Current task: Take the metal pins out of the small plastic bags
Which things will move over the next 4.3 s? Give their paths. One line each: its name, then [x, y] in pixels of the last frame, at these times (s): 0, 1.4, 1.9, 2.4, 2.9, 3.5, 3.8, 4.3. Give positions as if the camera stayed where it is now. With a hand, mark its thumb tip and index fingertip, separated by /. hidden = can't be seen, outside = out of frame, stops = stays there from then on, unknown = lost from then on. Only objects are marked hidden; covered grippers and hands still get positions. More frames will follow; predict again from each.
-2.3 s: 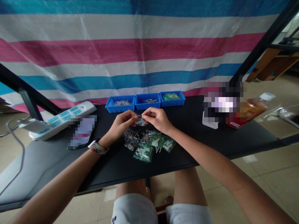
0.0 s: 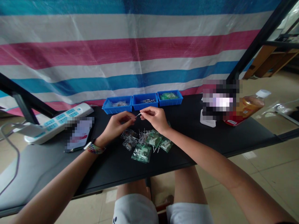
metal pin: [138, 115] [136, 116] [150, 102] hidden hidden hidden hidden hidden
metal pin: hidden hidden hidden hidden [142, 124] [136, 120] [138, 118] [137, 116]
left hand: [137, 121]/[135, 120] [133, 116]/[131, 120] [131, 115]/[132, 119] [132, 116]/[133, 120] [137, 121]/[137, 122] [136, 119]/[132, 119] [136, 118]/[133, 121] [134, 116]/[133, 119]
right hand: [140, 113]/[140, 113] [139, 119]/[141, 117] [155, 104]/[151, 104] [147, 130]/[142, 132] [140, 121]/[141, 118] [134, 124]/[138, 120] [138, 119]/[140, 118] [137, 115]/[141, 117]

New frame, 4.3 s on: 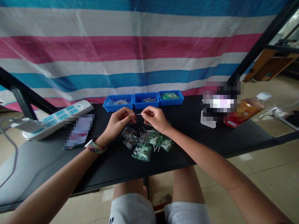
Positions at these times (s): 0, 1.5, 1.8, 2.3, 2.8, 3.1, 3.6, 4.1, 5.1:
metal pin: [138, 114] [137, 115] [138, 115] [153, 102] hidden hidden hidden hidden hidden
metal pin: hidden hidden hidden [152, 124] [150, 121] [141, 116] [140, 116] [139, 115] [137, 117]
left hand: [136, 115]/[134, 118] [134, 114]/[131, 118] [133, 114]/[131, 121] [133, 115]/[133, 120] [134, 116]/[134, 121] [138, 119]/[137, 118] [139, 121]/[137, 120] [137, 116]/[134, 122] [133, 113]/[131, 119]
right hand: [139, 114]/[143, 116] [140, 115]/[143, 115] [142, 115]/[145, 115] [158, 104]/[154, 105] [150, 123]/[149, 122] [143, 113]/[148, 114] [140, 113]/[146, 114] [141, 116]/[144, 115] [140, 117]/[142, 115]

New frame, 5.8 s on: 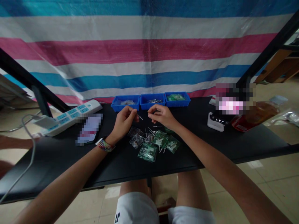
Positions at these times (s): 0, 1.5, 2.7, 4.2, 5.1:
metal pin: [157, 127] [153, 121] [145, 116] [157, 98] hidden
left hand: [139, 110]/[135, 115] [144, 116]/[142, 119] [143, 114]/[140, 121] [140, 113]/[141, 120] [142, 115]/[142, 122]
right hand: [147, 116]/[150, 113] [152, 118]/[150, 117] [145, 117]/[150, 116] [160, 99]/[160, 100] [150, 126]/[146, 124]

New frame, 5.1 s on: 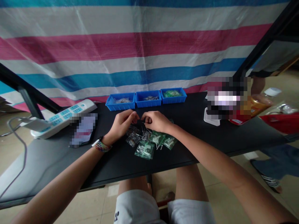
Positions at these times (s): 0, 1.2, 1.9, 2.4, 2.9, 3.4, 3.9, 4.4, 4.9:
metal pin: [142, 123] [141, 112] [141, 112] [141, 114] [153, 99] hidden hidden hidden hidden
metal pin: hidden hidden hidden hidden hidden hidden [145, 128] [141, 117] [140, 114]
left hand: [137, 113]/[138, 120] [139, 115]/[137, 117] [138, 114]/[138, 117] [138, 113]/[136, 118] [138, 115]/[136, 121] [137, 116]/[135, 121] [138, 116]/[135, 122] [141, 118]/[139, 121] [137, 113]/[137, 121]
right hand: [147, 124]/[142, 121] [142, 111]/[147, 115] [142, 110]/[146, 112] [142, 115]/[145, 113] [156, 102]/[154, 100] [145, 128]/[140, 133] [148, 126]/[146, 128] [140, 117]/[143, 117] [143, 115]/[144, 115]

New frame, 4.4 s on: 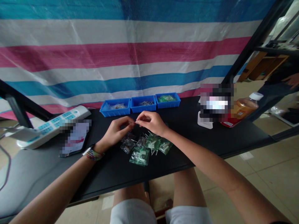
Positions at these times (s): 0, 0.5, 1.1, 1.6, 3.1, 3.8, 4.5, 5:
metal pin: [136, 123] [135, 120] [135, 120] [142, 112] hidden hidden hidden hidden
left hand: [136, 124]/[134, 127] [132, 119]/[132, 127] [132, 119]/[130, 125] [130, 117]/[131, 125] [130, 117]/[133, 123] [132, 118]/[134, 124] [134, 121]/[134, 124] [134, 122]/[131, 125]
right hand: [135, 123]/[138, 123] [138, 120]/[139, 120] [137, 118]/[139, 119] [143, 112]/[146, 112] [151, 130]/[154, 130] [154, 132]/[155, 131] [142, 117]/[141, 117] [137, 119]/[141, 118]

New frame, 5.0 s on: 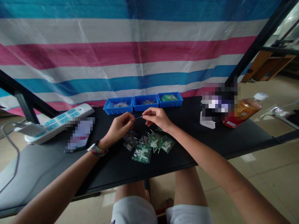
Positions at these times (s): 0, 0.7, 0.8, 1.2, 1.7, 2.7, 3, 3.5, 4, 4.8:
metal pin: [139, 118] [139, 117] [139, 117] [138, 118] [152, 104] hidden hidden hidden hidden hidden
metal pin: hidden hidden hidden hidden hidden hidden [152, 128] [141, 118] stops
right hand: [140, 117]/[144, 116] [141, 114]/[144, 118] [141, 114]/[144, 118] [142, 119]/[144, 117] [156, 107]/[152, 107] [151, 131]/[151, 131] [150, 126]/[148, 125] [142, 117]/[146, 116] [143, 119]/[144, 117] [140, 116]/[144, 117]

